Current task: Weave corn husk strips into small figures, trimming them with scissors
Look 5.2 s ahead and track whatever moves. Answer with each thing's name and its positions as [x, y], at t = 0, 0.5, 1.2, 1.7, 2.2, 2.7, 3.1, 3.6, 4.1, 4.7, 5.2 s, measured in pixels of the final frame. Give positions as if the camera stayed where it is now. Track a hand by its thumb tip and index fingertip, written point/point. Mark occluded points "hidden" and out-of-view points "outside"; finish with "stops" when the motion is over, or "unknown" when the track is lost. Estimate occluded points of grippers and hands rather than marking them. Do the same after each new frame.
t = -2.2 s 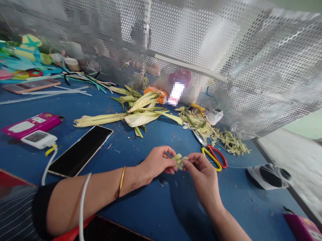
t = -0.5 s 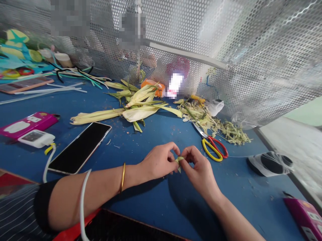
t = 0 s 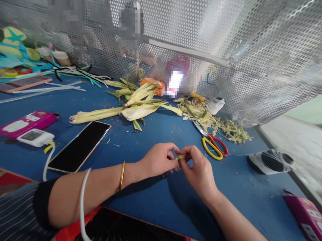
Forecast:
small woven corn husk figure: [180, 157] [180, 158] [179, 154] [178, 158] [182, 166] [182, 164] [179, 154] [177, 147] [179, 147] [177, 150] [176, 147]
left hand: [176, 165]/[181, 157] [180, 165]/[179, 160] [180, 161]/[180, 157] [178, 165]/[179, 164] [182, 174]/[179, 177] [188, 170]/[180, 176] [185, 157]/[180, 164] [184, 153]/[180, 156] [187, 153]/[183, 157] [179, 152]/[182, 148] [181, 151]/[183, 148]
right hand: [183, 158]/[182, 156] [180, 158]/[181, 158] [181, 154]/[183, 160] [179, 158]/[179, 158] [182, 152]/[184, 160] [180, 150]/[182, 158] [183, 149]/[185, 158] [173, 167]/[165, 161] [182, 160]/[175, 156] [176, 175]/[167, 170] [181, 151]/[180, 160]

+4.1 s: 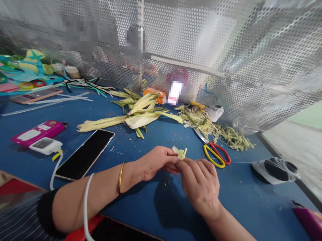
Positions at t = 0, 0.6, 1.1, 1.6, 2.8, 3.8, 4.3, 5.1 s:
small woven corn husk figure: [181, 155] [179, 157] [178, 155] [177, 159] [182, 163] [182, 174] [179, 160] [179, 152]
left hand: [189, 160]/[185, 165] [181, 160]/[183, 155] [183, 159]/[185, 156] [180, 160]/[182, 159] [187, 165]/[183, 167] [190, 172]/[181, 179] [185, 152]/[177, 165] [182, 149]/[180, 159]
right hand: [184, 167]/[177, 164] [178, 183]/[169, 178] [182, 158]/[182, 168] [180, 162]/[184, 173] [190, 156]/[191, 163] [184, 160]/[185, 166] [195, 150]/[192, 149] [186, 156]/[183, 152]

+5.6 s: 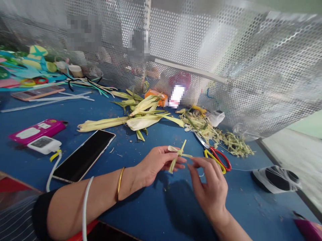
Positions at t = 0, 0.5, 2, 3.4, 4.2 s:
small woven corn husk figure: [180, 153] [181, 155] [178, 158] [182, 176] [181, 168]
left hand: [183, 155]/[184, 155] [185, 160]/[184, 160] [181, 159]/[181, 158] [187, 176]/[180, 185] [190, 165]/[182, 176]
right hand: [190, 166]/[188, 161] [177, 176]/[168, 167] [186, 164]/[184, 177] [184, 164]/[184, 170] [187, 162]/[184, 168]

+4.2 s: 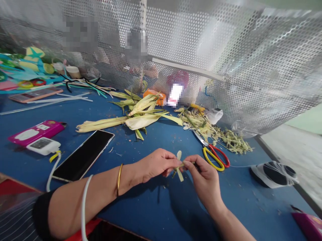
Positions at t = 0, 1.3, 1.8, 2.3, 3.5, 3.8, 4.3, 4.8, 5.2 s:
small woven corn husk figure: [179, 165] [177, 155] [178, 174] [179, 163] [178, 157] [176, 156] [179, 156] [177, 156] [177, 156]
left hand: [188, 162]/[180, 173] [182, 153]/[180, 157] [183, 171]/[178, 178] [183, 157]/[176, 170] [185, 163]/[180, 164] [183, 159]/[179, 161] [185, 163]/[180, 160] [186, 160]/[178, 164] [185, 159]/[177, 162]
right hand: [186, 160]/[183, 166] [183, 162]/[182, 167] [180, 162]/[178, 167] [189, 154]/[184, 158] [178, 165]/[178, 176] [179, 167]/[182, 179] [180, 163]/[180, 174] [178, 167]/[180, 179] [177, 167]/[177, 178]

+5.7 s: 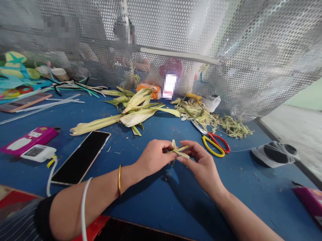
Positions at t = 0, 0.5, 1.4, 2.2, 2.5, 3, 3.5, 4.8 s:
small woven corn husk figure: [176, 151] [176, 152] [184, 151] [184, 153] [183, 154] [182, 154] [180, 155] [179, 152]
left hand: [179, 155]/[179, 157] [179, 156]/[177, 158] [185, 157]/[183, 153] [185, 153]/[183, 161] [185, 158]/[182, 159] [185, 154]/[182, 161] [186, 153]/[179, 163] [183, 150]/[176, 160]
right hand: [178, 155]/[181, 144] [181, 155]/[178, 154] [186, 150]/[186, 151] [187, 148]/[188, 154] [186, 148]/[187, 153] [184, 149]/[185, 155] [182, 150]/[183, 155] [180, 152]/[181, 154]

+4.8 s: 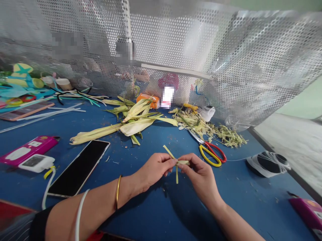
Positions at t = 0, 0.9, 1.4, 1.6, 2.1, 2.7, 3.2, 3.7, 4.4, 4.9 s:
small woven corn husk figure: [177, 162] [180, 169] [177, 158] [177, 159] [176, 159] [178, 163] [180, 160] [180, 164] [174, 163] [175, 162]
left hand: [181, 160]/[174, 170] [184, 166]/[177, 176] [181, 157]/[178, 164] [181, 159]/[178, 164] [181, 158]/[176, 166] [183, 161]/[177, 170] [181, 160]/[178, 164] [181, 164]/[176, 169] [170, 163]/[164, 163] [149, 171]/[135, 188]
right hand: [178, 162]/[179, 164] [183, 156]/[183, 163] [175, 162]/[175, 173] [174, 164]/[177, 176] [177, 166]/[180, 174] [182, 161]/[181, 165] [186, 157]/[185, 161] [183, 160]/[183, 164] [182, 158]/[181, 155] [182, 159]/[179, 162]

